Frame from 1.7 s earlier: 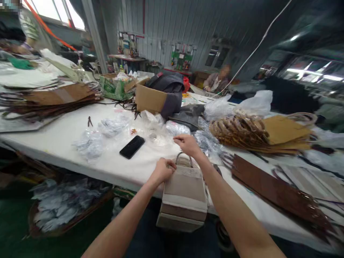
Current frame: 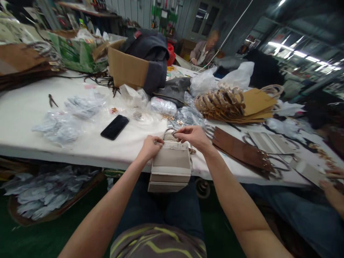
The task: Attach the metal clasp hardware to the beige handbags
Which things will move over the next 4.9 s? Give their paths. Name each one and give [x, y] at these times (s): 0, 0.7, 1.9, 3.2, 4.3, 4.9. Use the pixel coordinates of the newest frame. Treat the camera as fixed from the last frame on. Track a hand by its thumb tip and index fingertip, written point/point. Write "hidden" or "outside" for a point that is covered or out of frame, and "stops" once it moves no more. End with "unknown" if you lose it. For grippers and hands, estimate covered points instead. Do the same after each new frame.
small metal clasp washer: [174, 134] [170, 144] [170, 146] [173, 142] [171, 144] [168, 145]
right hand: [175, 135]/[175, 134] [173, 146]/[169, 144] [173, 146]/[170, 144] [178, 141]/[175, 139] [175, 143]/[173, 148] [171, 145]/[170, 147]

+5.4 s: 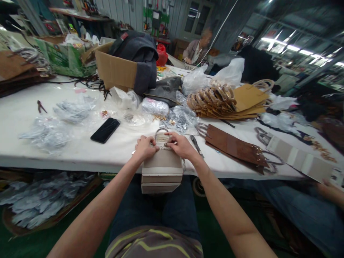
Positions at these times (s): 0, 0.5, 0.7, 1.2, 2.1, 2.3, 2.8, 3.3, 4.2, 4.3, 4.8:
flat metal hand tool: [196, 145] [196, 145] [196, 145] [196, 145] [196, 145] [196, 145] [196, 145] [200, 147] [208, 149] [206, 150] [168, 151]
right hand: [169, 144]/[163, 138] [165, 146]/[162, 147] [165, 145]/[162, 146] [165, 144]/[161, 146] [166, 147]/[161, 149] [167, 149]/[160, 149] [170, 151]/[161, 151] [187, 137]/[179, 135] [210, 132]/[212, 143] [211, 130]/[214, 147] [169, 136]/[174, 151]

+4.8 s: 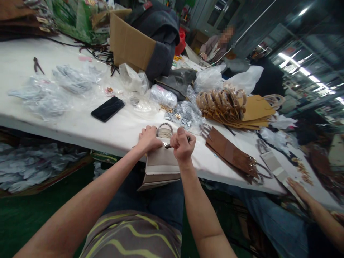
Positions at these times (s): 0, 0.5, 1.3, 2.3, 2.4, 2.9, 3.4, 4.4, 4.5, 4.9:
flat metal hand tool: [178, 143] [175, 141] [170, 132] [172, 138] [173, 139] [171, 131] [171, 134] [186, 146] [186, 146] [182, 147]
left hand: [161, 144]/[157, 132] [162, 144]/[157, 132] [162, 144]/[157, 132] [162, 144]/[157, 131] [161, 144]/[157, 131] [161, 144]/[157, 131] [160, 144]/[157, 131] [163, 147]/[167, 139] [163, 148]/[164, 145] [163, 147]/[163, 145]
right hand: [180, 128]/[180, 145] [178, 126]/[176, 139] [166, 108]/[171, 122] [174, 120]/[174, 138] [174, 121]/[173, 138] [173, 103]/[175, 119] [166, 115]/[169, 130] [200, 126]/[192, 143] [200, 126]/[191, 142] [192, 126]/[186, 142]

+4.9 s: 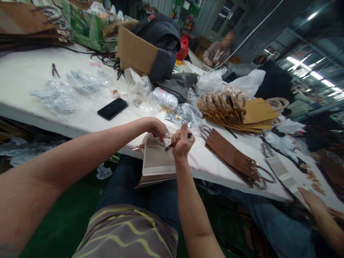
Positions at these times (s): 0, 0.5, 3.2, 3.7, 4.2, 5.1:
flat metal hand tool: [178, 143] [178, 142] [173, 140] [172, 135] [177, 141] [204, 140]
right hand: [186, 122]/[181, 139] [186, 124]/[180, 140] [179, 122]/[178, 138] [173, 110]/[175, 128] [192, 126]/[186, 140] [177, 141]/[173, 136]

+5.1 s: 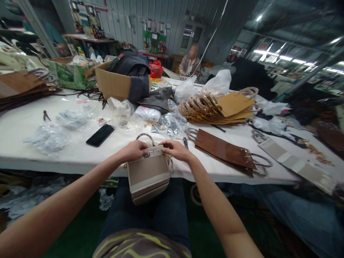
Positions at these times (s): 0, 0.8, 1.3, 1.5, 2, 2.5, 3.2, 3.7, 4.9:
beige handbag: [149, 174] [144, 169] [147, 169] [148, 169] [147, 170] [149, 170] stops
left hand: [148, 152]/[145, 156] [146, 146]/[141, 151] [150, 147]/[147, 151] [149, 148]/[154, 146] [155, 150]/[155, 146] [159, 147]/[153, 148] [159, 149]/[164, 145] [159, 150]/[163, 147] [160, 150]/[162, 147]
right hand: [160, 151]/[157, 147] [158, 150]/[154, 148] [161, 151]/[158, 149] [162, 151]/[158, 147] [161, 151]/[158, 148] [163, 148]/[161, 147] [163, 148]/[161, 145] [175, 134]/[174, 135] [175, 132]/[174, 132]

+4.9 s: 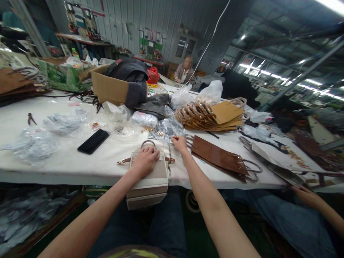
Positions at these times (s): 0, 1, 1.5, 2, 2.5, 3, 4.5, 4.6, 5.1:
right hand: [172, 139]/[171, 138] [172, 137]/[170, 140] [172, 138]/[171, 140] [173, 137]/[172, 141] [162, 165]/[161, 168] [161, 162]/[157, 157] [163, 160]/[161, 160] stops

